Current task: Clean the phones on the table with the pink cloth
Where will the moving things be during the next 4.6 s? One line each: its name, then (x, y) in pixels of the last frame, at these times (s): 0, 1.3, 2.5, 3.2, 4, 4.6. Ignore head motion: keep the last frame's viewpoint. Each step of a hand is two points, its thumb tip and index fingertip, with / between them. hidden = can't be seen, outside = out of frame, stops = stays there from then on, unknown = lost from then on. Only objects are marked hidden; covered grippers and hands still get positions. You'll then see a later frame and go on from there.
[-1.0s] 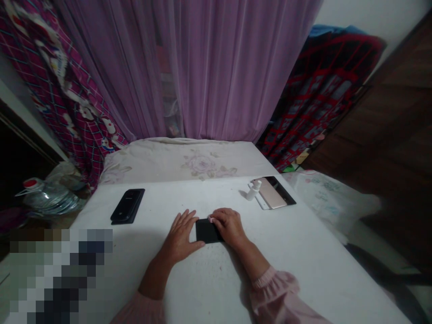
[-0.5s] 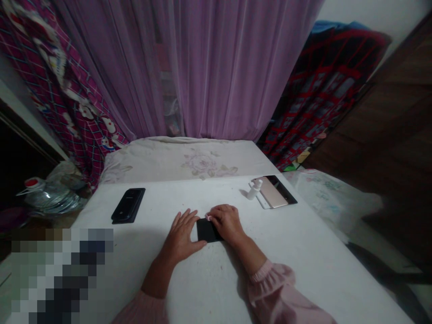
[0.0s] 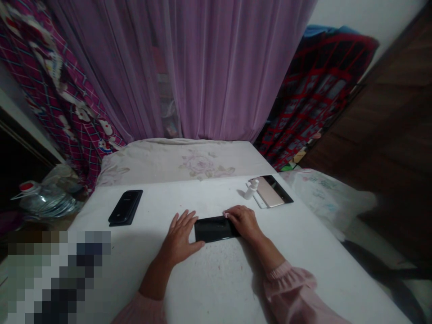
small pink cloth: (225, 214) (227, 213) (236, 221) (236, 219) (237, 224) (234, 217)
left hand: (200, 241)/(199, 219) (213, 243)/(211, 217) (216, 237)/(214, 217) (217, 238)/(214, 218) unknown
right hand: (228, 214)/(224, 214) (228, 212)/(225, 212) (237, 221)/(233, 220) (236, 218)/(232, 218) (237, 223)/(234, 222) (236, 215)/(231, 215)

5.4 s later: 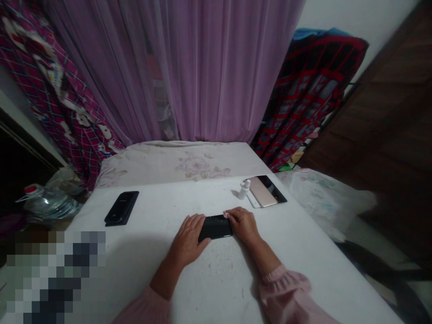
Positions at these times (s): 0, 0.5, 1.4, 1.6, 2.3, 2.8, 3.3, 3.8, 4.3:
black smartphone: (213, 228) (213, 228) (201, 228) (204, 230) (207, 222) stops
small pink cloth: (226, 215) (230, 223) (223, 221) (216, 208) (214, 221) (214, 207) (214, 206) (215, 220) (214, 203)
left hand: (207, 237)/(207, 218) (208, 237)/(207, 218) (199, 243)/(194, 227) (203, 251)/(203, 232) (209, 242)/(210, 221) stops
right hand: (228, 213)/(224, 213) (231, 222)/(227, 223) (225, 220)/(222, 218) (218, 208)/(214, 207) (215, 221)/(210, 218) (215, 207)/(212, 205) (215, 206)/(213, 205) (216, 220)/(212, 219) (214, 202)/(213, 201)

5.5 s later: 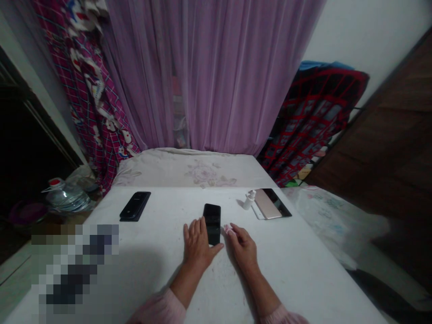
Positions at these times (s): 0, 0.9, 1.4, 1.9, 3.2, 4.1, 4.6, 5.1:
small pink cloth: (227, 229) (219, 225) (219, 232) (216, 214) (218, 220) (222, 229) (194, 236) (203, 233)
left hand: (220, 242)/(206, 216) (203, 234)/(200, 215) (204, 233)/(201, 216) (203, 234)/(201, 216) (194, 236)/(193, 217) (191, 239)/(193, 218) stops
right hand: (230, 231)/(229, 224) (220, 223)/(217, 223) (220, 229)/(218, 229) (217, 212)/(215, 214) (220, 219)/(217, 217) (222, 228)/(219, 227) (195, 236)/(191, 234) (204, 232)/(201, 232)

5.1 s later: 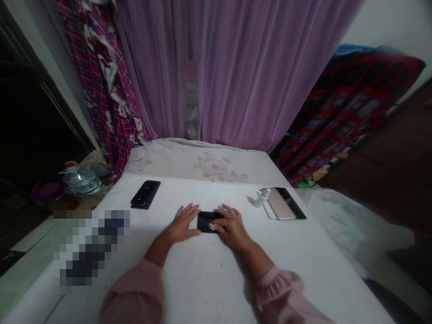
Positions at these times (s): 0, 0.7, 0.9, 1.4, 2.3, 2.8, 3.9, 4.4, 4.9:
small pink cloth: (212, 227) (245, 217) (244, 218) (240, 226) (239, 226) (253, 230) (230, 253) (243, 224) (237, 203)
left hand: (199, 232)/(202, 211) (199, 233)/(202, 210) (203, 235)/(201, 208) (218, 231)/(215, 211) (217, 231)/(215, 211) (218, 233)/(213, 210) (213, 221)/(195, 203) (223, 241)/(222, 213) (228, 265)/(225, 222)
right hand: (213, 226)/(210, 225) (249, 218)/(244, 216) (248, 218)/(244, 216) (243, 227)/(239, 225) (241, 227)/(236, 227) (257, 231)/(249, 228) (232, 251)/(225, 253) (248, 224)/(239, 214) (239, 204)/(234, 198)

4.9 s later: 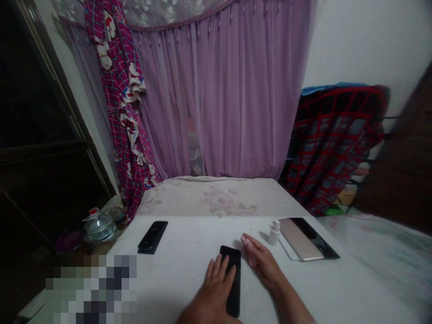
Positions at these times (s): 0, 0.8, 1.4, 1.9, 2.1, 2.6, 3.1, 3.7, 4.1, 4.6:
black smartphone: (229, 278) (222, 261) (225, 269) (225, 269) (225, 267) (225, 268) (228, 271) stops
small pink cloth: (245, 240) (239, 244) (242, 247) (238, 247) (235, 243) (239, 246) (247, 255) (236, 250) stops
left hand: outside/(236, 266) (227, 288)/(214, 254) (220, 292)/(219, 257) (227, 288)/(219, 256) (226, 286)/(218, 256) (225, 287)/(219, 257) (225, 290)/(222, 258) (206, 259)/(205, 242) (196, 254)/(194, 237) (195, 253)/(196, 238)
right hand: (246, 241)/(242, 234) (238, 243)/(236, 240) (241, 244)/(240, 247) (239, 245)/(239, 249) (236, 240)/(236, 246) (239, 244)/(239, 251) (246, 253)/(246, 258) (238, 251)/(235, 250) stops

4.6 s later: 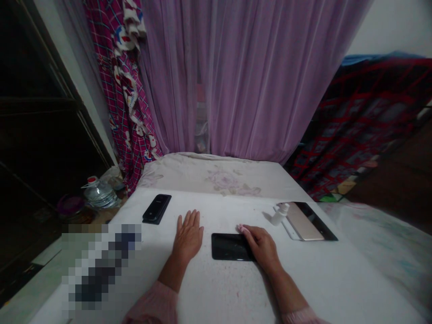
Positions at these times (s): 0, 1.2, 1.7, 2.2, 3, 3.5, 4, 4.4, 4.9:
small pink cloth: (241, 229) (252, 234) (223, 231) (232, 233) (217, 231) (242, 235) (249, 233) (254, 239) (258, 251)
left hand: (200, 227)/(200, 213) (217, 260)/(216, 235) (215, 258)/(217, 233) (215, 258)/(216, 235) (215, 256)/(217, 232) (215, 257)/(216, 234) (221, 261)/(219, 232) (221, 258)/(219, 232) (221, 256)/(219, 232)
right hand: (244, 229)/(239, 227) (252, 232)/(249, 235) (224, 230)/(222, 233) (233, 231)/(230, 232) (216, 230)/(214, 231) (243, 235)/(238, 234) (250, 233)/(247, 231) (256, 241)/(254, 238) (261, 253)/(256, 248)

